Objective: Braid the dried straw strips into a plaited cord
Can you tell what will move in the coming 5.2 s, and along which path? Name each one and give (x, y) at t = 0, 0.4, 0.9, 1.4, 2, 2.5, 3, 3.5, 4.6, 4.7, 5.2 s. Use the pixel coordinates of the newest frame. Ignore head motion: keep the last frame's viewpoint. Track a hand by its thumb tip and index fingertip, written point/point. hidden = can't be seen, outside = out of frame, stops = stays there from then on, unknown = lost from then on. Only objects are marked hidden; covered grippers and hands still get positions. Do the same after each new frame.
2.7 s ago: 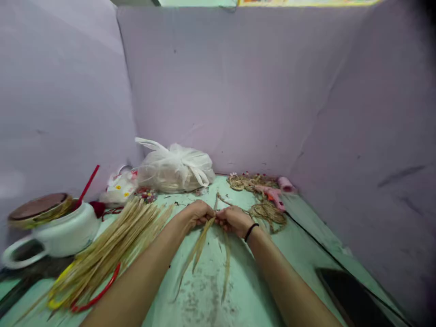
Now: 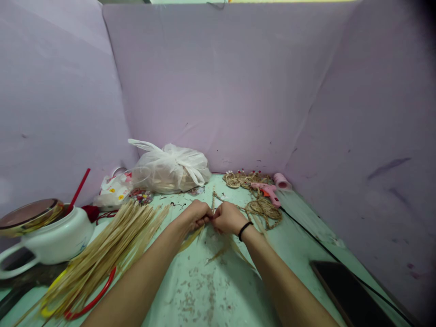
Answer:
left hand: (212, 217)/(207, 218) (214, 217)/(205, 217) (211, 220)/(207, 220) (212, 224)/(211, 227) (206, 213)/(208, 216) (203, 222)/(204, 223) (211, 222)/(209, 224) (212, 218)/(208, 219) (209, 222)/(206, 223) (208, 223)/(208, 225) (213, 225)/(212, 224)
right hand: (218, 224)/(216, 230) (221, 214)/(220, 214) (214, 220)/(216, 221) (215, 219)/(218, 219) (214, 218)/(214, 219) (214, 220)/(214, 221) (215, 223)/(214, 222) (217, 225)/(216, 230) (214, 222)/(216, 222) (214, 222)/(216, 223) (215, 221)/(218, 219)

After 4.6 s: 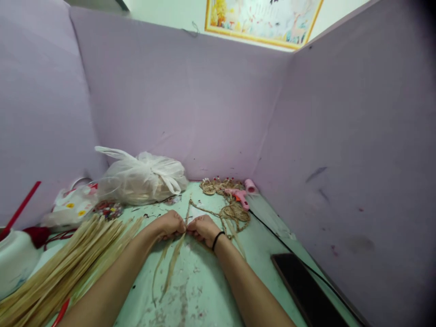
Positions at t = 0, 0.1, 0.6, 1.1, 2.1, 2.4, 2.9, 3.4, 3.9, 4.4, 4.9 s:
braided straw cord with loose ends: (185, 228) (186, 225) (189, 219) (189, 219) (188, 225) (187, 225) stops
right hand: (189, 230)/(191, 231) (189, 231)/(190, 231) (190, 230)/(193, 228) (192, 231)/(192, 228) (195, 232)/(192, 234) (193, 238)/(189, 242) (189, 240)/(189, 242) (189, 232)/(189, 233) (189, 232)/(191, 233) (190, 234)/(189, 236) (191, 236)/(188, 237)

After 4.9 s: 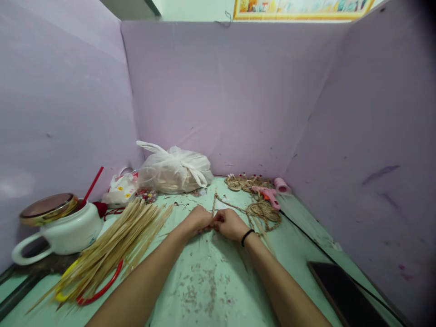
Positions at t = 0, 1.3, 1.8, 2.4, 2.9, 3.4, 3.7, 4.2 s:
right hand: (217, 226)/(214, 227) (216, 225)/(216, 226) (216, 224)/(217, 224) (216, 224)/(217, 225) (216, 227)/(215, 227) (221, 227)/(219, 228) (216, 234)/(214, 237) (214, 224)/(212, 226)

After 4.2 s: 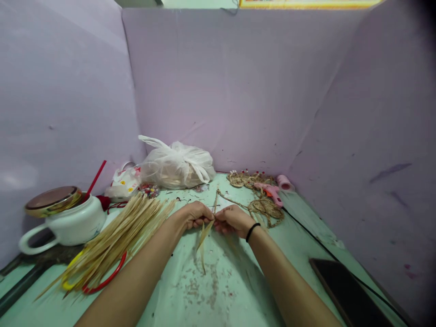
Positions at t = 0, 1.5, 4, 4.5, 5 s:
dried straw strip: hidden hidden (169, 204) (174, 199) (209, 207)
right hand: (216, 220)/(214, 222) (219, 226)/(217, 224) (176, 188)/(177, 189) (178, 184)/(179, 183) (197, 183)/(200, 184)

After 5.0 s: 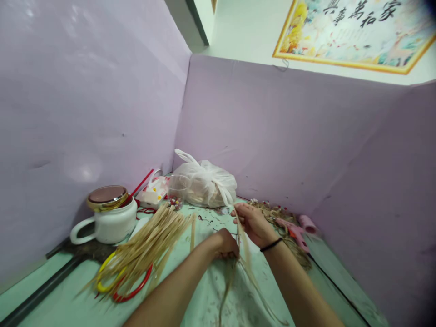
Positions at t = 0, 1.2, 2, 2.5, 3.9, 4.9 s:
dried straw strip: (243, 236) (264, 293) (267, 285) (267, 284) (273, 293) (266, 277)
right hand: (233, 207)/(235, 209) (246, 254)/(246, 252) stops

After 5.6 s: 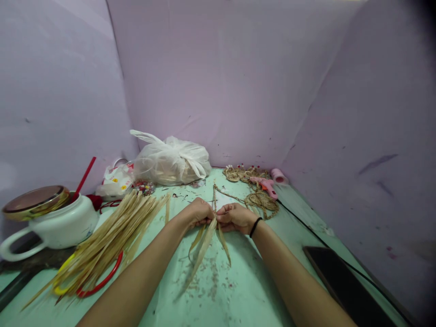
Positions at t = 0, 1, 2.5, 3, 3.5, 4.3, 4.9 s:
right hand: (217, 220)/(219, 214) (216, 217)/(223, 221) (217, 214)/(221, 215) (217, 214)/(221, 216) (214, 215)/(219, 218) (215, 216)/(216, 217) (215, 211)/(220, 219)

